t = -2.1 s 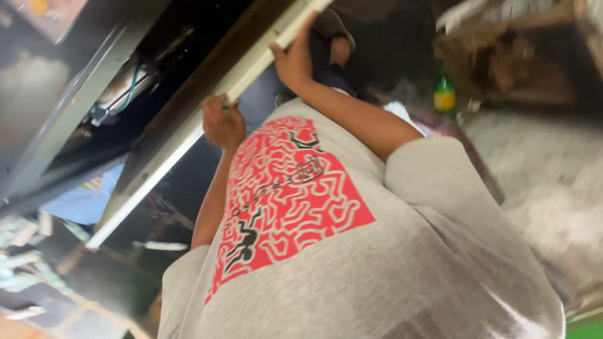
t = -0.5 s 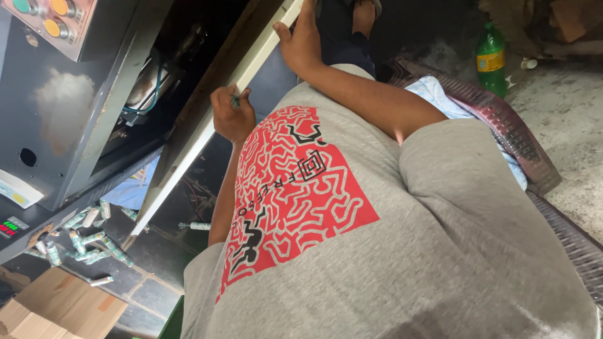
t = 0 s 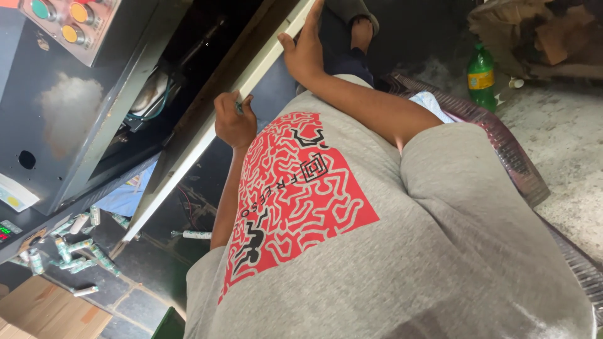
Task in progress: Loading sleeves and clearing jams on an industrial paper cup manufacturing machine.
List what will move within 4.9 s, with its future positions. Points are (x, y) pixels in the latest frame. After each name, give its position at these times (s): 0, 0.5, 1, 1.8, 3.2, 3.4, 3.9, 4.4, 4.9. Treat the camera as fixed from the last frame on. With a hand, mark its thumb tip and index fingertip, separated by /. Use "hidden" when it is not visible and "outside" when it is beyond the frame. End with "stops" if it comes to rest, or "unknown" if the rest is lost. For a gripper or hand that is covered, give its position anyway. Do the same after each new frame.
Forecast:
long white machine cover panel: (231, 87) (233, 75) (229, 80) (207, 126) (214, 132) (212, 136) (204, 143) (213, 140) (220, 116)
crumpled green plastic wrapper: (239, 106) (241, 102) hidden hidden (236, 117) (234, 116) (235, 118) (236, 124) (227, 124)
left hand: (251, 96)/(237, 94) (249, 93)/(235, 91) (250, 92)/(236, 88) (248, 98)/(239, 96) (237, 111)/(230, 106) (237, 110)/(231, 107) (238, 110)/(227, 107) (236, 115)/(228, 111) (227, 111)/(225, 115)
right hand: (281, 33)/outside (283, 31)/outside (292, 29)/outside (296, 34)/outside (277, 41)/outside (277, 40)/outside (278, 43)/outside (269, 42)/outside (260, 49)/outside

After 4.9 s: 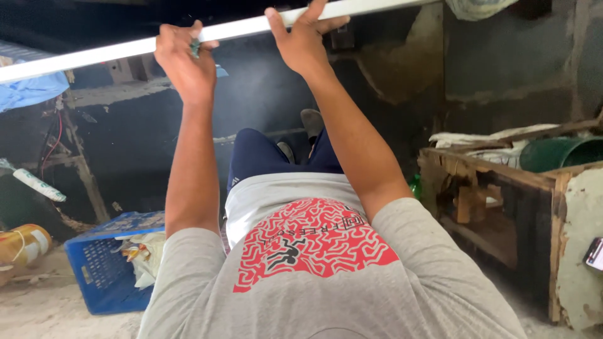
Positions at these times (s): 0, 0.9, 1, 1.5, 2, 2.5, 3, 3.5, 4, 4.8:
long white machine cover panel: (193, 36) (192, 32) (193, 33) (195, 33) (209, 32) (222, 21) stops
left hand: (204, 38)/(200, 36) (205, 35)/(200, 26) (200, 36)/(197, 30) (200, 36)/(198, 27) (200, 32)/(194, 29) (200, 35)/(200, 18) stops
right hand: (273, 14)/outside (270, 23)/(280, 28) (268, 20)/(283, 27) (267, 21)/(305, 6) (263, 19)/(319, 4) (266, 12)/(320, 1) (266, 9)/outside (268, 11)/(310, 0) (267, 15)/(311, 7) (269, 11)/outside

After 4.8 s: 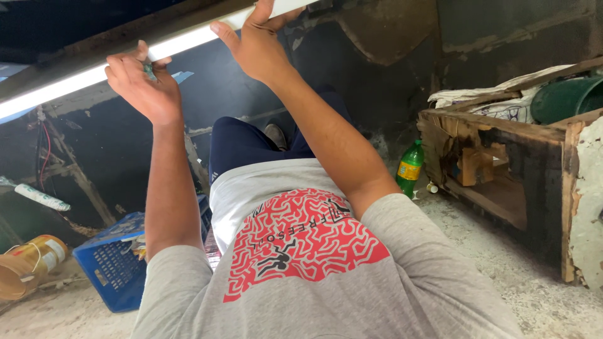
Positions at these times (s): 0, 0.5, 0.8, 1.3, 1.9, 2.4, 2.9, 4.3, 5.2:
long white machine cover panel: (172, 40) (169, 39) (166, 39) (163, 41) (159, 45) (120, 53) outside outside outside
crumpled green plastic wrapper: (149, 71) (149, 70) (149, 71) (150, 71) (151, 75) (183, 83) (167, 84) (153, 60) outside
left hand: (154, 65)/(145, 48) (157, 62)/(144, 49) (157, 62)/(144, 50) (159, 61)/(145, 50) (156, 59)/(147, 55) (146, 39)/(127, 27) (141, 45)/(105, 5) (126, 42)/(132, 51) outside
right hand: (217, 23)/outside (218, 26)/outside (216, 29)/outside (216, 29)/outside (217, 30)/outside (199, 1)/outside outside (131, 56)/(135, 40) outside

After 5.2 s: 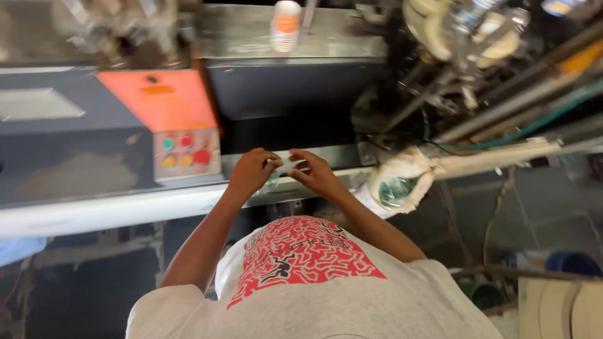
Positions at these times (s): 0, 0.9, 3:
crumpled green plastic wrapper: (276, 175) (320, 156) (287, 148)
left hand: (279, 163)/(277, 162) (309, 183)/(317, 149) (297, 161)/(283, 141)
right hand: (290, 167)/(294, 149) (303, 168)/(306, 174) (403, 1)/outside

